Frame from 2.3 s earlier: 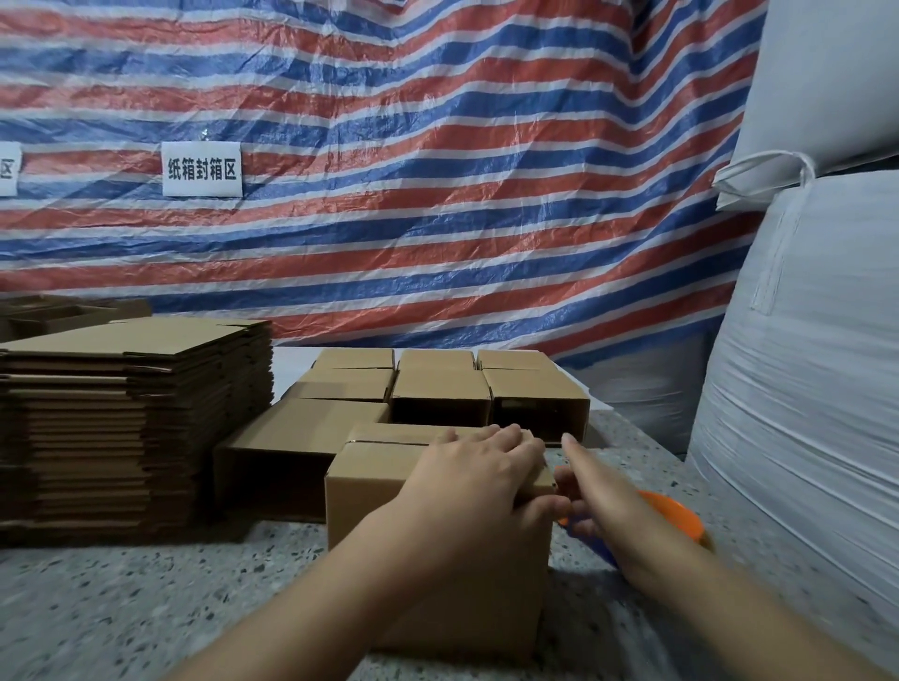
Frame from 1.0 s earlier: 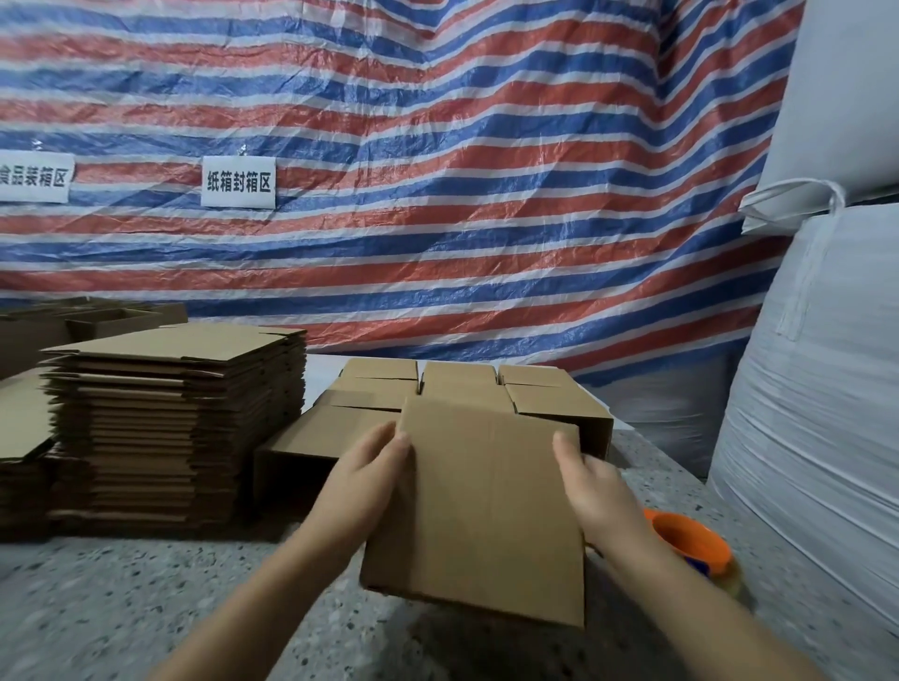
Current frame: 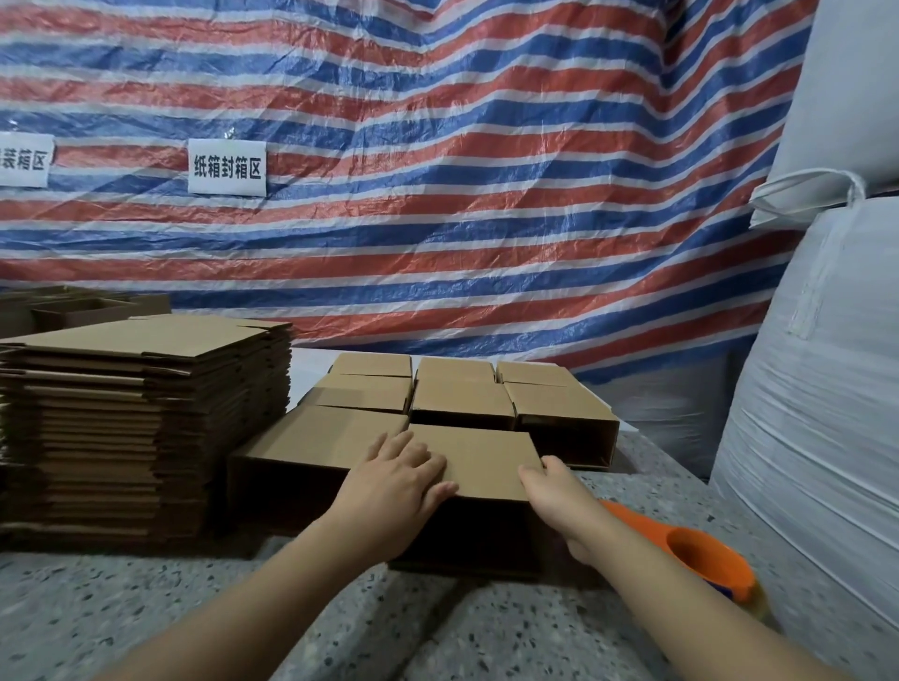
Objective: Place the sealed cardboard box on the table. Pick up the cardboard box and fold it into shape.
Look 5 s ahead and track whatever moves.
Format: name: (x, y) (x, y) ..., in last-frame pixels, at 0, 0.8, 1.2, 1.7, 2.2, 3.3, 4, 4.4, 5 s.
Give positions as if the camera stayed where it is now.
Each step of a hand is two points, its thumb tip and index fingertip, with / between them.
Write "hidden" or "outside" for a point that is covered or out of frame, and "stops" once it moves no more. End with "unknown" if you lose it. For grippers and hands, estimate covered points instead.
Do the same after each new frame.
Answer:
brown cardboard box: (471, 494) (471, 473) (470, 474) (470, 474) (470, 474) (470, 474) hidden hidden hidden
brown cardboard box: (148, 334) (148, 334) (148, 334) (145, 335) (148, 342) (406, 303) (456, 520) (451, 574) (462, 579)
left hand: (451, 478)/(446, 459) (442, 439)/(433, 439) (332, 323)/(322, 320) (247, 359)/(223, 351) (256, 399)/(256, 360) (296, 149)/(311, 165) (353, 363)/(321, 350) (357, 424)/(328, 416) (360, 398)/(335, 417)
right hand: (523, 463)/(529, 459) (518, 444)/(529, 437) (504, 394)/(516, 388) (446, 365)/(466, 356) (433, 372)/(449, 363) (565, 202)/(525, 241) (577, 382)/(550, 380) (576, 438)/(546, 421) (604, 407)/(536, 425)

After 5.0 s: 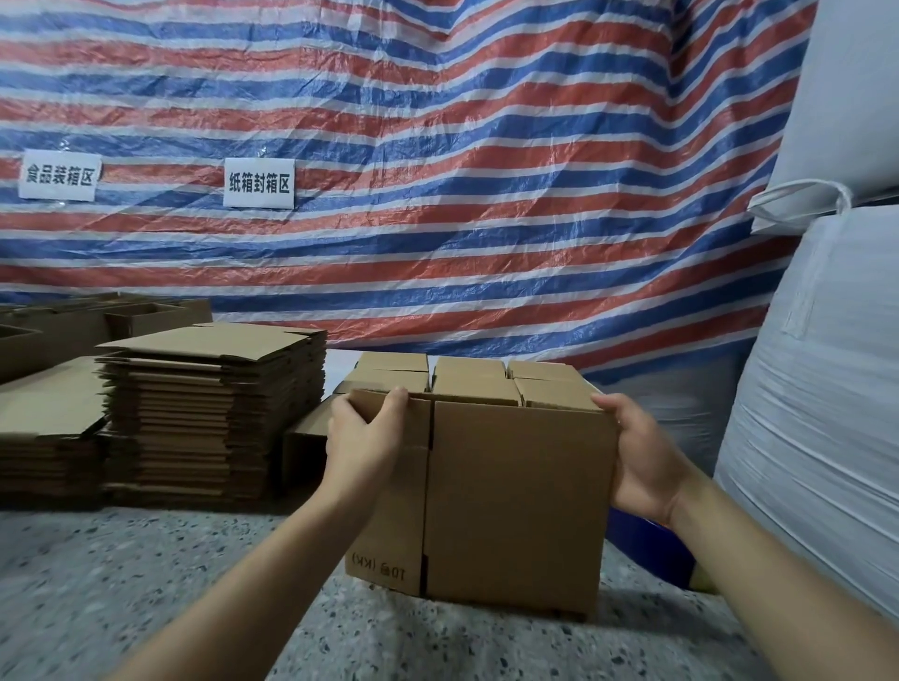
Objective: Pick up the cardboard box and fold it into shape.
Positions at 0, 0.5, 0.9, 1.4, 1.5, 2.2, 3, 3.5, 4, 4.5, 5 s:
brown cardboard box: (478, 503) (486, 514) (489, 515) (488, 516) (488, 516) (489, 517) (489, 520) (486, 524) (485, 527) (488, 529) (489, 540)
left hand: (398, 381)/(377, 396) (409, 402)/(422, 430) (409, 392)/(439, 433) (420, 413)/(445, 435) (420, 413)/(444, 432) (426, 438)/(424, 417) (404, 415)/(444, 436) (424, 432)/(426, 451) (423, 438)/(416, 403) (427, 437)/(419, 391) (435, 430)/(446, 431)
right hand: (588, 388)/(536, 404) (579, 398)/(523, 414) (584, 418)/(541, 446) (560, 443)/(539, 470) (575, 438)/(538, 468) (586, 441)/(537, 471) (561, 446)/(549, 481) (564, 435)/(526, 458) (549, 440)/(533, 420) (552, 452)/(536, 438) (554, 453)/(540, 454)

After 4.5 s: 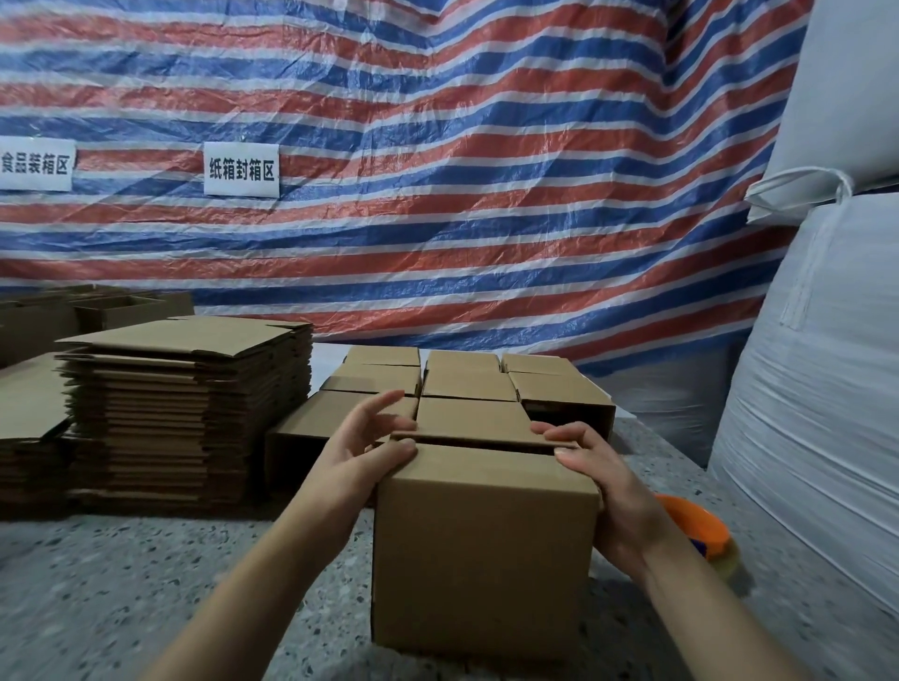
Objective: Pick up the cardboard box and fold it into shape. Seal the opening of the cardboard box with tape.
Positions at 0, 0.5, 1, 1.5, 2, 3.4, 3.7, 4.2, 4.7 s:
orange and blue tape dispenser: (688, 535) (688, 535) (688, 535) (651, 532) (609, 368) (493, 387) (485, 390) (519, 395) (543, 399)
left hand: (418, 440)/(408, 389) (426, 432)/(439, 432) (533, 487)/(524, 436) (538, 487)/(523, 441) (522, 452)/(518, 427) (441, 368)/(452, 373) (416, 380)/(428, 388) unknown
right hand: (553, 454)/(535, 438) (555, 455)/(540, 455) (578, 421)/(568, 453) (603, 516)/(642, 524) (599, 316)/(602, 364) (514, 330)/(519, 368) (508, 337)/(522, 378) unknown

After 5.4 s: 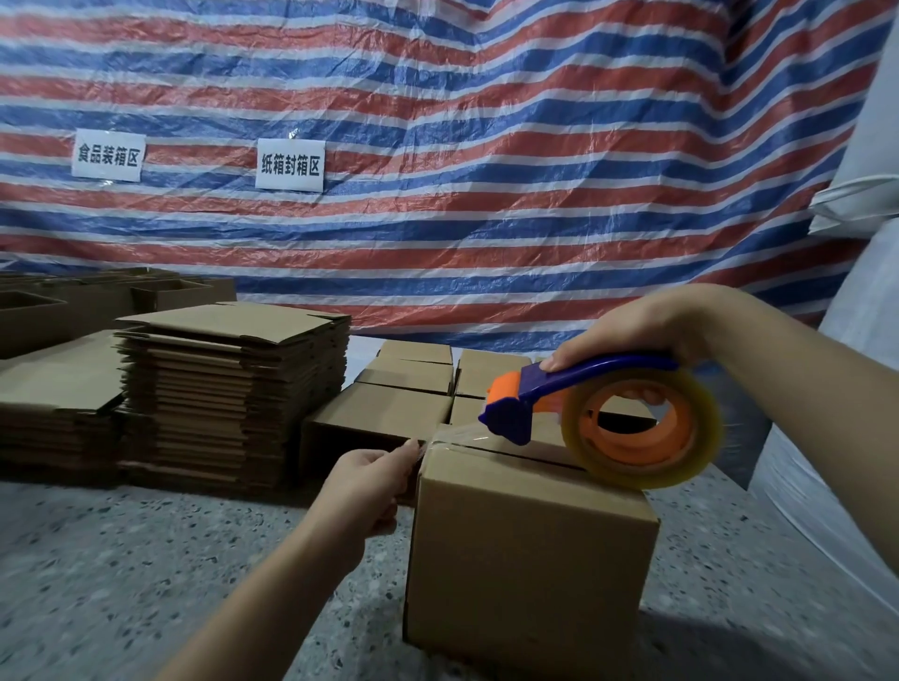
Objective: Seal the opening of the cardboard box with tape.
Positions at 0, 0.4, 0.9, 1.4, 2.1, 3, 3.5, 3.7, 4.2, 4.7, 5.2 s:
orange and blue tape dispenser: (621, 417) (619, 417) (619, 416) (621, 417) (733, 469) (792, 503) (839, 516) (800, 552) (714, 580) (727, 579) (727, 579)
left hand: (418, 438)/(408, 474) (421, 438)/(433, 488) (450, 439)/(447, 409) (501, 475)/(471, 409) (572, 495)/(488, 436) (653, 540)/(599, 423) (670, 547)/(632, 451) (669, 544)/(637, 468) (673, 542)/(633, 474) (672, 540)/(642, 463) (670, 526)/(631, 455)
right hand: (543, 370)/(568, 389) (544, 369)/(567, 389) (541, 366)/(569, 389) (544, 369)/(573, 393) (650, 416)/(677, 448) (713, 451)/(731, 479) (733, 470)/(781, 490) (712, 549)/(767, 524) (659, 541)/(725, 590) (640, 428)/(593, 455) (634, 454)/(586, 473)

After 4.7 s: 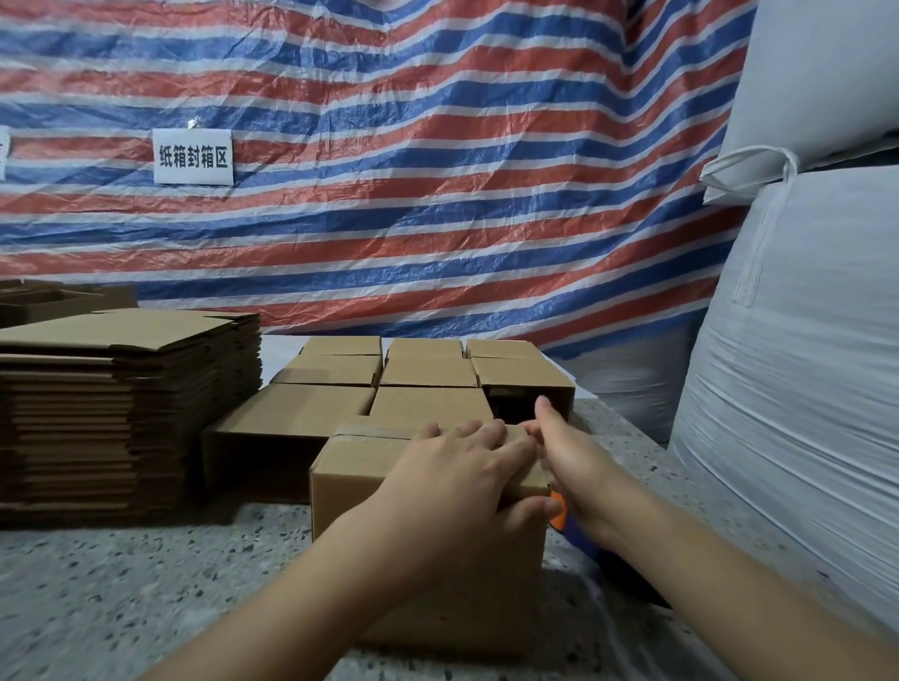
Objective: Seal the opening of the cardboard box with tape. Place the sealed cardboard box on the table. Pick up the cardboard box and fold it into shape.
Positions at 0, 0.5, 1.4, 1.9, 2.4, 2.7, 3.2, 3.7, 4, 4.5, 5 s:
brown cardboard box: (428, 534) (427, 535) (441, 498) (559, 342) (587, 402) (561, 426) (537, 434) stops
brown cardboard box: (119, 329) (119, 329) (119, 329) (119, 329) (119, 329) (119, 329) (119, 329) (119, 329) (119, 329) (131, 345) (250, 288)
left hand: (554, 499)/(536, 430) (551, 486)/(524, 425) (346, 450)/(365, 424) (482, 298)/(492, 321) (529, 371)/(513, 389) (502, 393)/(487, 401) (497, 372)/(486, 373) (337, 298)/(322, 334) (237, 318)/(209, 310) (200, 356)/(185, 352) (211, 227)/(205, 240)
right hand: (536, 397)/(500, 428) (533, 423)/(492, 447) (547, 445)/(505, 443) (609, 290)/(588, 313) (609, 363)/(608, 389) (586, 397)/(575, 410) (600, 371)/(608, 385) (509, 304)/(514, 343) (436, 292)/(439, 325) (410, 309)/(417, 335) (411, 279)/(414, 312)

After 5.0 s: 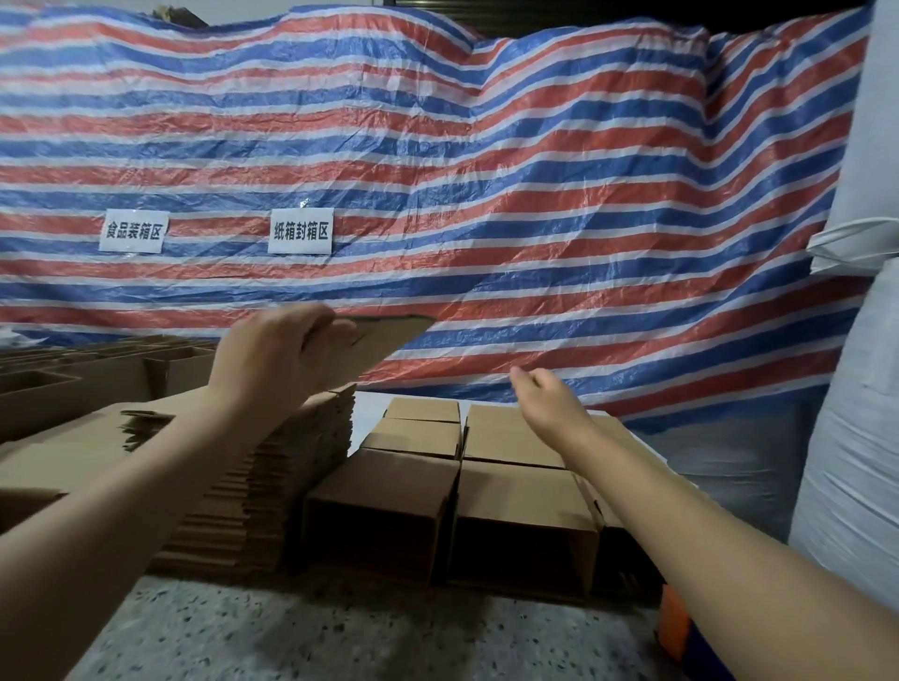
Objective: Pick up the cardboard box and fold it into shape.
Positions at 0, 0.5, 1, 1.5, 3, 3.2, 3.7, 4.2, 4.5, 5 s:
brown cardboard box: (344, 351) (444, 402) (490, 519) (503, 581) (511, 595) stops
left hand: (348, 318)/(339, 327) (364, 277)/(372, 310) (418, 407)/(399, 398) (427, 460)/(396, 457) (418, 444)/(469, 483) (447, 474)/(479, 505) (475, 509)/(467, 474) (445, 503)/(468, 525) (439, 503)/(470, 520) (406, 470)/(471, 499)
right hand: (513, 361)/(514, 394) (568, 317)/(546, 325) (586, 443)/(568, 451) (649, 474)/(590, 481) (635, 495)/(578, 536) (637, 500)/(582, 533) (636, 504)/(577, 519) (639, 496)/(577, 519) (629, 495)/(580, 530) (615, 517)/(593, 560)

